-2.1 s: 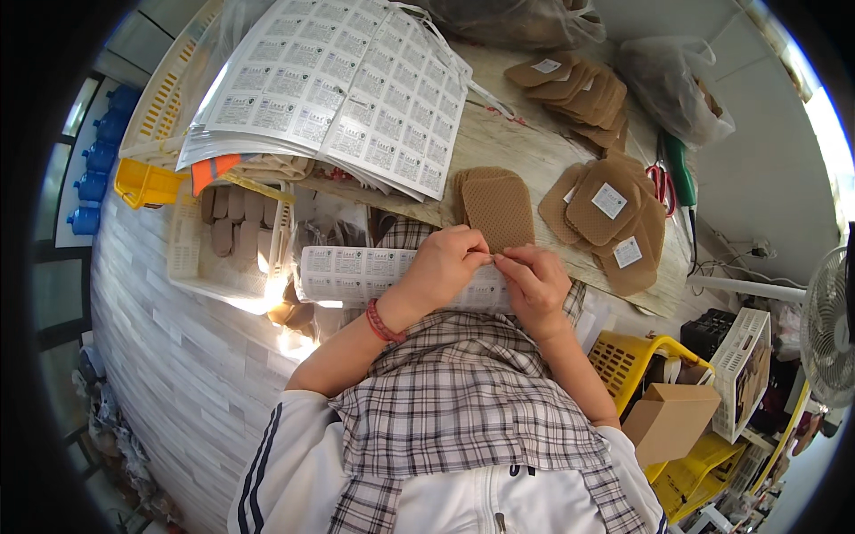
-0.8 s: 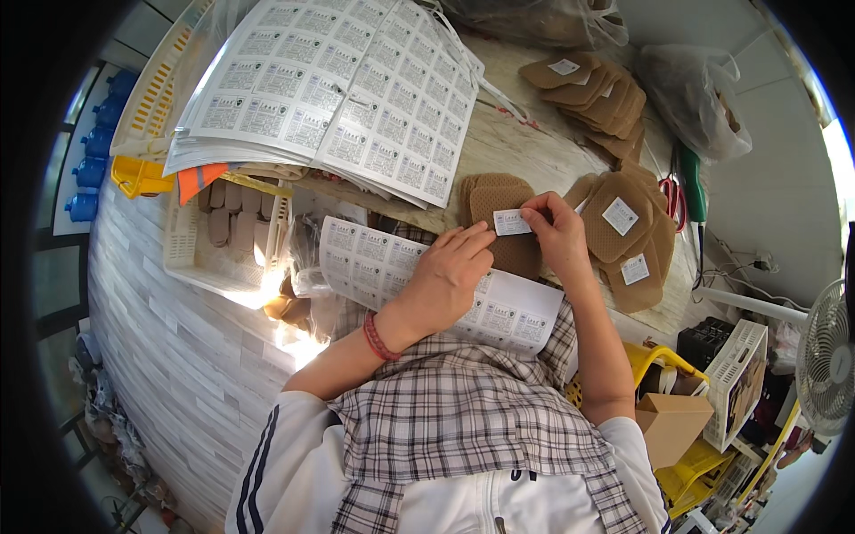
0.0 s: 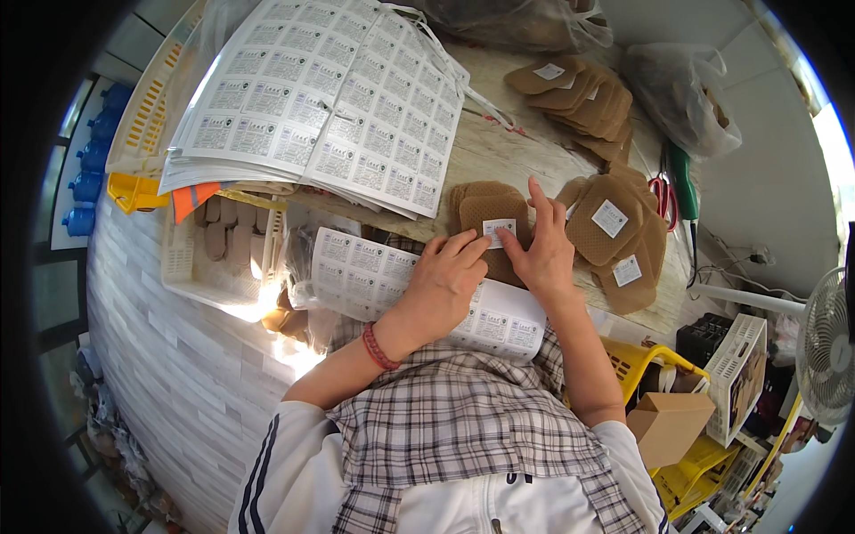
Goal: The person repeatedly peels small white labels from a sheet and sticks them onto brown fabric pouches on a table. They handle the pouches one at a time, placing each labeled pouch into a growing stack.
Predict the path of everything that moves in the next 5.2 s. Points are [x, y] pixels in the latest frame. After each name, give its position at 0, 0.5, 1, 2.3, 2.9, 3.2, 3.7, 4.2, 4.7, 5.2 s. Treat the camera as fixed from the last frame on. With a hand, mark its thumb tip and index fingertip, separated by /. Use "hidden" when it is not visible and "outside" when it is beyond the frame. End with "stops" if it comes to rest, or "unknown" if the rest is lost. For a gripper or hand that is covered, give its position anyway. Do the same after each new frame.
white label sheet: [425, 292] [428, 297] [432, 298] [445, 321] [448, 307] [451, 300] stops
brown fabric pouch: [496, 236] [496, 234] [506, 232] [615, 220] stops
small white label: [498, 232] [500, 229] [506, 227] [620, 218] stops
small white label: hidden hidden hidden [491, 302] [544, 256] [523, 232] stops
left hand: [470, 280]/[474, 274] [473, 274]/[469, 273] [477, 276]/[470, 276] [481, 286]/[490, 279] [478, 278]/[475, 275] [482, 272]/[481, 268] [483, 272]/[479, 268] [481, 273]/[480, 271] [480, 273]/[477, 273] [481, 273]/[473, 273]
right hand: [509, 229]/[531, 183] [519, 214]/[523, 209] [526, 216]/[553, 182] [504, 301]/[508, 296] [564, 254]/[562, 256] [538, 222]/[538, 223] [533, 219]/[535, 220] [531, 220]/[536, 214] [539, 220]/[548, 211] [545, 224]/[547, 222]

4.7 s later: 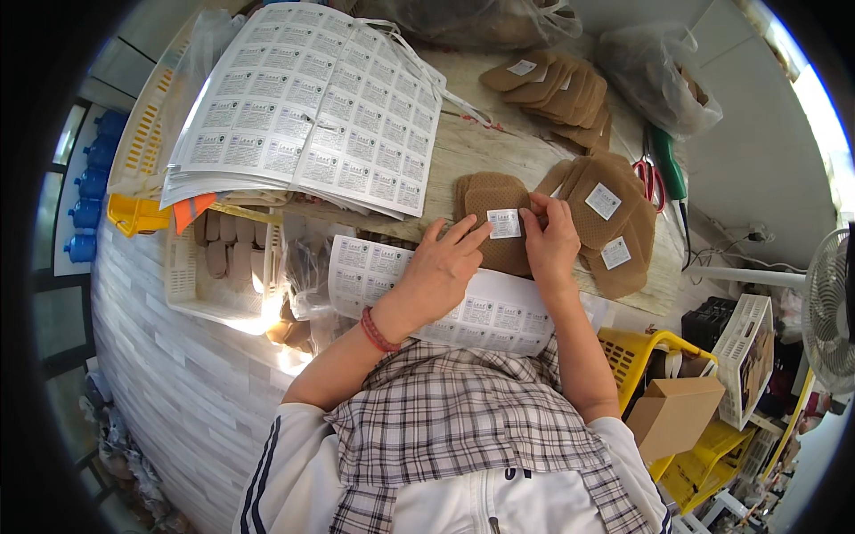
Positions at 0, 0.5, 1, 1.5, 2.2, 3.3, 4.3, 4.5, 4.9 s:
white label sheet: [448, 296] [447, 299] [445, 296] [457, 299] [458, 309] [468, 290] [471, 295] [471, 297] [474, 303]
brown fabric pouch: [501, 227] [502, 226] [519, 223] [598, 217] [598, 217] [598, 217] [598, 217] [598, 217] hidden
brown fabric pouch: hidden hidden hidden [496, 228] [496, 228] [496, 228] [498, 229] [511, 230] [599, 219]
small white label: [504, 223] [503, 223] [519, 220] [602, 216] [602, 216] [602, 216] [602, 216] [602, 216] hidden
small white label: hidden hidden hidden hidden [475, 286] [501, 225] [498, 224] [516, 225] [602, 213]
left hand: [469, 267]/[466, 268] [470, 268]/[463, 268] [473, 267]/[465, 263] [479, 272]/[475, 267] [450, 281]/[447, 274] [468, 265]/[463, 259] [469, 269]/[467, 262] [467, 268]/[463, 261] [464, 275]/[460, 268]
right hand: [524, 212]/[532, 202] [529, 215]/[530, 212] [524, 216]/[534, 213] [513, 270]/[523, 240] [488, 295]/[491, 296] [516, 218]/[519, 218] [523, 216]/[533, 204] [547, 213]/[553, 211] [559, 213]/[542, 182]

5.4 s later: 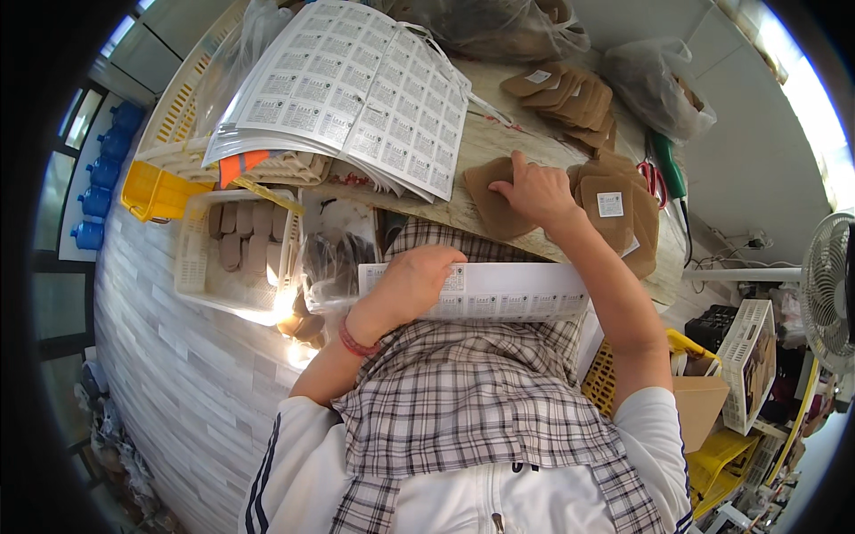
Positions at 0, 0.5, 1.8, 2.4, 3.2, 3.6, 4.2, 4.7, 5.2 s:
white label sheet: [474, 291] [486, 285] [499, 271] [504, 267] [507, 270] [506, 271] [511, 276] [512, 283] [499, 285]
brown fabric pouch: [505, 198] [509, 195] [509, 195] [509, 195] [509, 195] [509, 196] [515, 193] [603, 180] [602, 182]
small white label: hidden [482, 263] [513, 194] [512, 190] [509, 196] [511, 196] [516, 189] [607, 177] [607, 178]
left hand: [452, 269]/[461, 259] [477, 255]/[483, 240] [484, 237]/[486, 231] [490, 235]/[485, 232] [491, 235]/[491, 232] [490, 236]/[489, 233] [491, 239]/[488, 234] [487, 251]/[484, 245] [457, 243]/[455, 239]
right hand: [495, 188]/[520, 167] [500, 256]/[503, 249] [528, 188]/[530, 190] [528, 191]/[532, 191] [524, 195]/[530, 192] [528, 194]/[536, 175] [539, 183]/[543, 178] [579, 214]/[589, 186] [494, 256]/[496, 248]

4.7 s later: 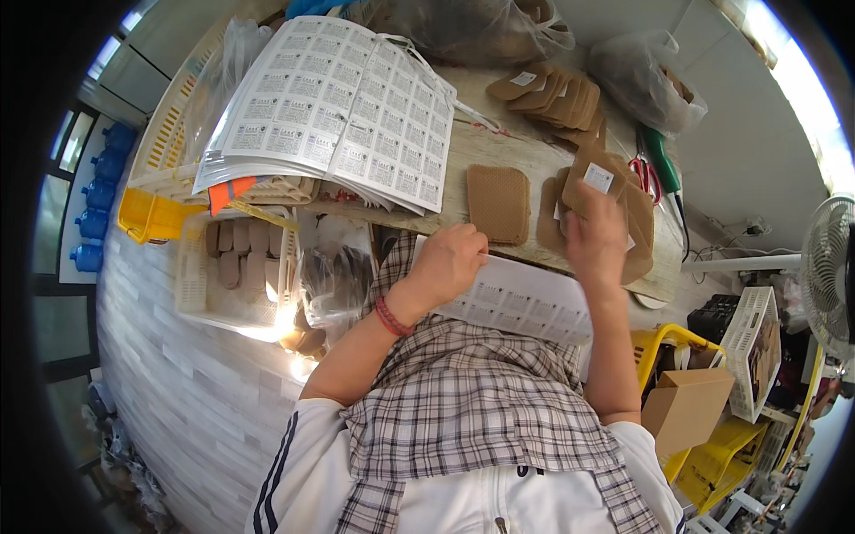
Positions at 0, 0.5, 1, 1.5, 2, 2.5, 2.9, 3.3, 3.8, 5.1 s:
brown fabric pouch: [497, 203] [497, 203] [497, 203] [497, 203] [497, 203] [497, 203] [496, 203] [497, 205] [500, 202] [591, 182]
small white label: hidden [470, 266] [486, 288] [505, 196] [502, 200] [498, 198] [498, 198] [498, 198] [499, 195] [595, 179]
left hand: [481, 261]/[478, 254] [451, 254]/[449, 250] [455, 254]/[454, 251] [481, 245]/[478, 242] [481, 244]/[478, 242] [478, 243]/[478, 240] [477, 243]/[479, 240] [478, 240]/[478, 238] [479, 242]/[478, 242] [446, 261]/[464, 245]
right hand: [572, 217]/[580, 189] [489, 265]/[490, 257] [504, 271]/[509, 270] [519, 186]/[521, 187] [516, 191]/[520, 191] [513, 195]/[517, 191] [515, 192]/[524, 166] [520, 187]/[521, 183] [510, 191]/[537, 157] [474, 264]/[475, 259]

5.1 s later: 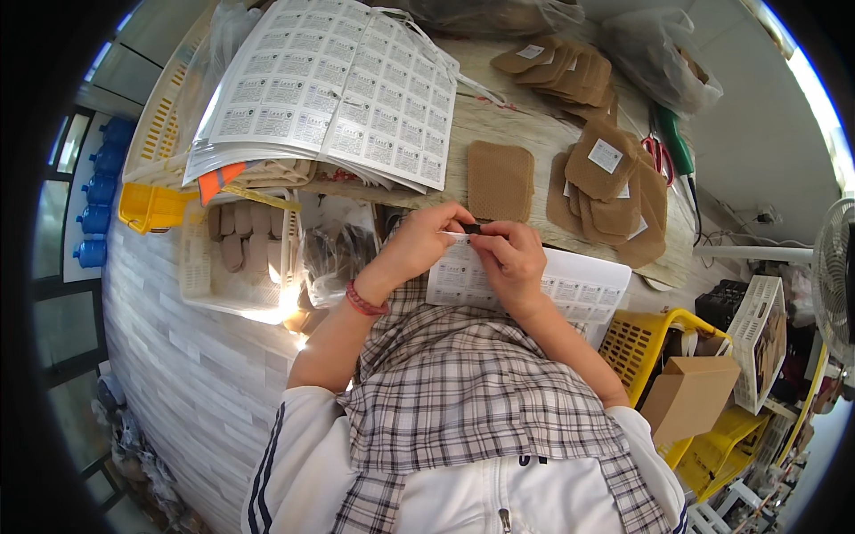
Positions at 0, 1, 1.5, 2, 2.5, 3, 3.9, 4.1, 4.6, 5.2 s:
white label sheet: [524, 280] [528, 273] [517, 265] [515, 264] [515, 263] [514, 266] [519, 275] [516, 274] [492, 276] [487, 287]
brown fabric pouch: [501, 180] [501, 180] [501, 180] [501, 180] [501, 180] [497, 182] [537, 159] [587, 150] [601, 164] [601, 164]
small white label: [457, 247] [482, 250] [505, 178] [502, 178] [500, 174] [497, 178] [546, 156] [594, 146] [607, 162] [607, 162]
left hand: [450, 241]/[468, 224] [474, 234]/[474, 228] [480, 227]/[480, 222] [478, 226]/[482, 219] [479, 224]/[478, 222] [481, 224]/[480, 222] [481, 226]/[478, 224] [480, 225]/[478, 223] [427, 236]/[425, 236] [458, 278]/[459, 259]
right hand: [479, 244]/[479, 238] [504, 248]/[507, 242] [522, 172]/[526, 171] [518, 170]/[521, 167] [516, 170]/[520, 167] [514, 174]/[518, 166] [573, 153]/[579, 150] [620, 149]/[627, 142] [507, 299]/[522, 244] [497, 285]/[513, 267]

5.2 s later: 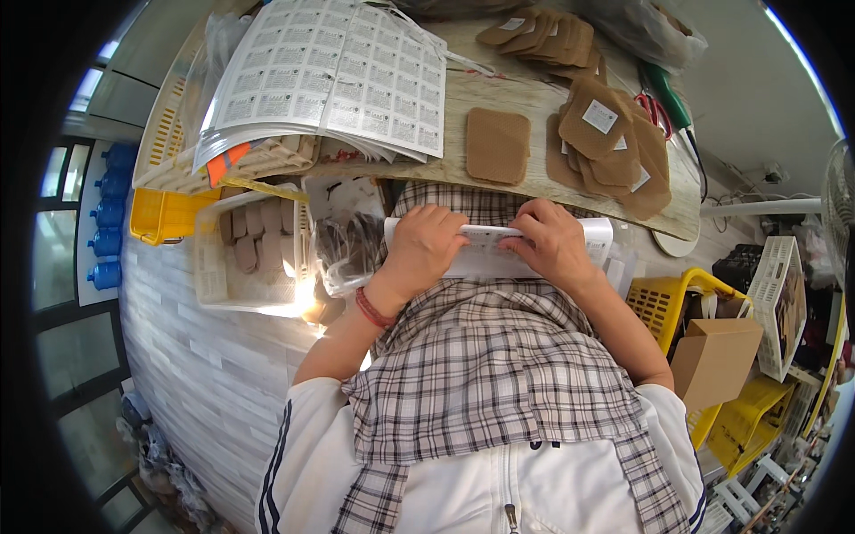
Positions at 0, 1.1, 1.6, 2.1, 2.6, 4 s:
white label sheet: [494, 248] [453, 251] [449, 252] [452, 247] [451, 248] [431, 230]
small white label: hidden [531, 228] [526, 227] [529, 222] [530, 229] [504, 144]
left hand: [465, 242]/[464, 223] [475, 235]/[466, 224] [483, 228]/[486, 217] [493, 215]/[491, 216] [494, 213]/[490, 217] [490, 197]/[489, 193]
right hand: [504, 246]/[518, 226] [530, 226]/[534, 217] [538, 218]/[539, 214] [544, 216]/[542, 207] [546, 229]/[550, 224] [517, 135]/[520, 136]

